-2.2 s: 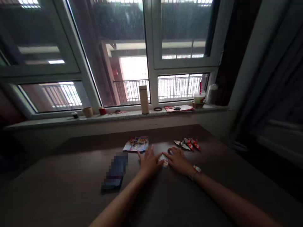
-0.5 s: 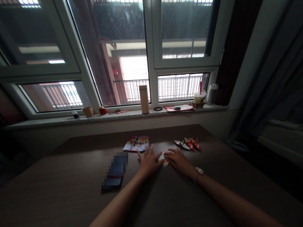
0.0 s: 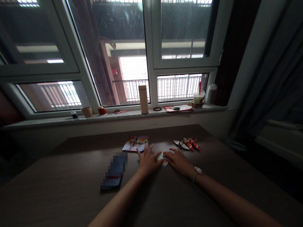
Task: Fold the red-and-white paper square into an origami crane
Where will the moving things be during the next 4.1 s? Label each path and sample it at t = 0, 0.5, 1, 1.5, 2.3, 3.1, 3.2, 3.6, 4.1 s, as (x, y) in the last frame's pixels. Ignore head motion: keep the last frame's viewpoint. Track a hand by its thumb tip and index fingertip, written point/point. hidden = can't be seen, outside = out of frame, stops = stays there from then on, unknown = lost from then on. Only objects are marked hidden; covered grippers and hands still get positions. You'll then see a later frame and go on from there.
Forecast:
left hand: (163, 160)/(161, 152) (161, 161)/(160, 155) (161, 161)/(160, 162) (159, 160)/(158, 163) (161, 162)/(160, 156) (164, 164)/(162, 158) stops
right hand: (167, 160)/(162, 156) (167, 160)/(161, 156) (167, 160)/(162, 156) (168, 160)/(162, 156) (168, 159)/(166, 154) (174, 158)/(168, 156) (174, 158)/(168, 156) (172, 157)/(168, 156) (170, 156)/(168, 157)

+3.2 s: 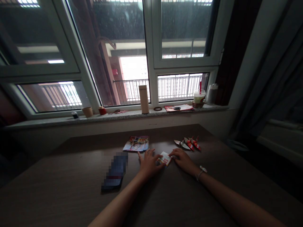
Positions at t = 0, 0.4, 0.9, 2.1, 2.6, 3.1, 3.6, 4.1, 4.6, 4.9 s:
right hand: (174, 158)/(168, 156) (172, 157)/(169, 156) (171, 156)/(168, 157) (169, 156)/(169, 156) (172, 158)/(170, 157) (173, 161)/(171, 160) (170, 157)/(170, 158) stops

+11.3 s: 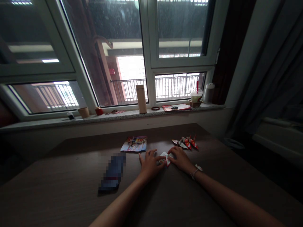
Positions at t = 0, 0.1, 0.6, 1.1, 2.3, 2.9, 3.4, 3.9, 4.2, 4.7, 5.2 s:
right hand: (169, 157)/(168, 155) (169, 157)/(168, 157) (168, 158)/(167, 155) (168, 156)/(167, 156) (168, 156)/(167, 156) (166, 155)/(168, 154) (169, 156)/(169, 156) (168, 158)/(170, 157) (168, 160)/(169, 157) (167, 165)/(169, 157) (167, 160)/(170, 156)

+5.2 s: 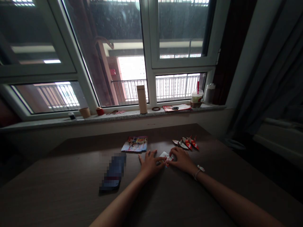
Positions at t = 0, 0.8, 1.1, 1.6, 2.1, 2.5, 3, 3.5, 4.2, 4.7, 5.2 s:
right hand: (168, 160)/(170, 156) (169, 160)/(170, 157) (169, 159)/(170, 157) (169, 155)/(171, 156) (170, 153)/(171, 154) (168, 154)/(169, 153) (169, 154)/(168, 153) (169, 154)/(167, 154) (169, 154)/(165, 151) (170, 156)/(167, 155) (167, 158)/(167, 157)

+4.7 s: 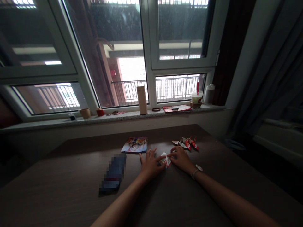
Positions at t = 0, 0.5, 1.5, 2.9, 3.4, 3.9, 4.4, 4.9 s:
right hand: (170, 157)/(167, 156) (167, 159)/(167, 157) (167, 159)/(164, 154) (169, 159)/(164, 155) (171, 161)/(164, 156) (167, 161)/(165, 160) stops

